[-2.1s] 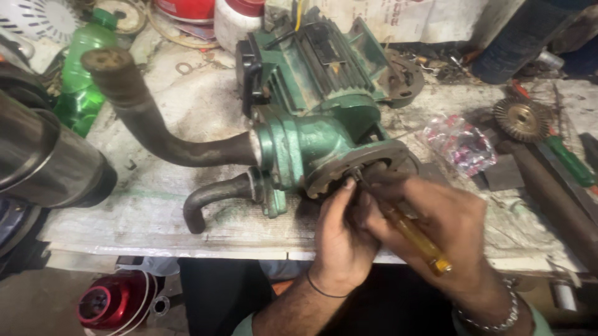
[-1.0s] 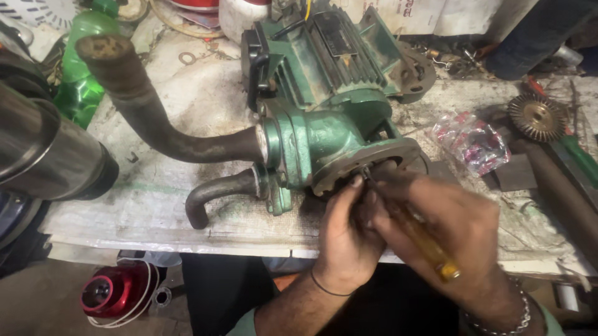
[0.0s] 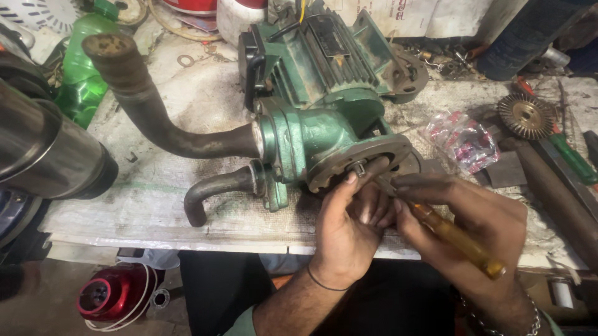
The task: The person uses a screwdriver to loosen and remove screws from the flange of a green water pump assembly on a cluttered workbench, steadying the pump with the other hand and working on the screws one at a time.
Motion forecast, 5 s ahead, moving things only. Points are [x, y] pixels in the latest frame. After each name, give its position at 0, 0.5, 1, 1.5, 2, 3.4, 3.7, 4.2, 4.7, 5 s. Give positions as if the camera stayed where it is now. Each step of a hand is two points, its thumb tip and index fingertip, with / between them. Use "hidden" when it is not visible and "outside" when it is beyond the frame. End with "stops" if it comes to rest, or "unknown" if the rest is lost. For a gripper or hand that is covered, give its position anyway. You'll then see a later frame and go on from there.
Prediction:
amber-handled tester screwdriver: [442, 227] [402, 235] [403, 229] [385, 238] [381, 228] [392, 221] [391, 212] stops
left hand: [349, 174]/[389, 163] [347, 176]/[380, 169] [349, 175]/[374, 174] [360, 180]/[380, 183] [356, 175]/[370, 184] [348, 173]/[371, 169] [349, 171]/[382, 157] [348, 171]/[379, 163] [349, 168]/[379, 159] [345, 170]/[380, 157]
right hand: [396, 210]/[403, 188] [366, 217]/[381, 196] [371, 202]/[397, 197] [373, 225]/[378, 196] [380, 236]/[393, 213] [391, 227]/[394, 196] [394, 226]/[386, 207] [392, 224]/[397, 190] [382, 217]/[389, 195] [385, 218]/[391, 193]

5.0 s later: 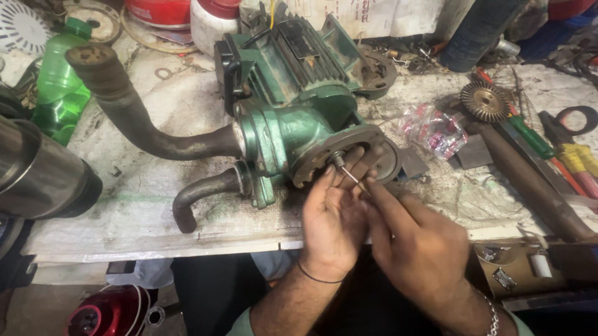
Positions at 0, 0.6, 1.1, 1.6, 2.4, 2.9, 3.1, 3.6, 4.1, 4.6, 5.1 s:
amber-handled tester screwdriver: [376, 204] [375, 204] [374, 206] [370, 208] [371, 205] [410, 195] [422, 195] [390, 196] [402, 199] [412, 214] [434, 209]
left hand: [329, 167]/[361, 150] [331, 183]/[354, 164] [350, 185]/[369, 178] [350, 180]/[366, 172] [325, 172]/[359, 158] [345, 172]/[360, 166] [347, 174]/[359, 165] [333, 181]/[353, 164] [348, 182]/[359, 174] [342, 182]/[362, 180] [331, 179]/[357, 187]
right hand: [372, 208]/[374, 183] [360, 204]/[372, 181] [368, 212]/[373, 181] [369, 220]/[370, 183] [364, 213]/[366, 184] [386, 210]/[384, 168] [396, 204]/[394, 163] [379, 205]/[368, 170] [390, 213]/[375, 173] [403, 229]/[391, 192] [392, 205]/[398, 182]

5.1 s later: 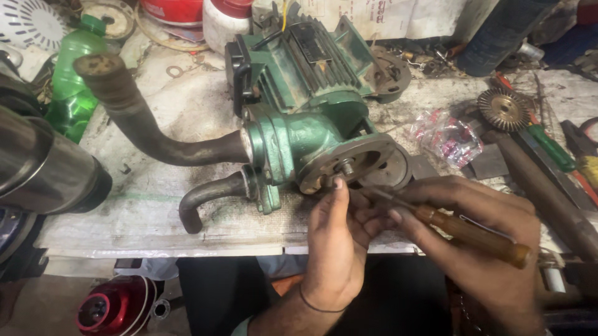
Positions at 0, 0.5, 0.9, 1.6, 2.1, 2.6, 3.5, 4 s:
amber-handled tester screwdriver: [443, 221] [404, 222] [396, 236] [386, 238] [382, 237] [384, 236] [378, 222] [386, 224]
left hand: [338, 183]/[364, 193] [335, 175]/[373, 165] [339, 177]/[377, 169] [337, 176]/[378, 167] [339, 175]/[379, 167] [345, 187]/[369, 181] [351, 188]/[372, 185] [349, 182]/[372, 174]
right hand: [400, 214]/[407, 191] [372, 217]/[378, 191] [362, 213]/[377, 207] [354, 211]/[373, 211] [361, 222]/[368, 204] [356, 217]/[371, 197] [383, 229]/[391, 221] [385, 224]/[392, 208]

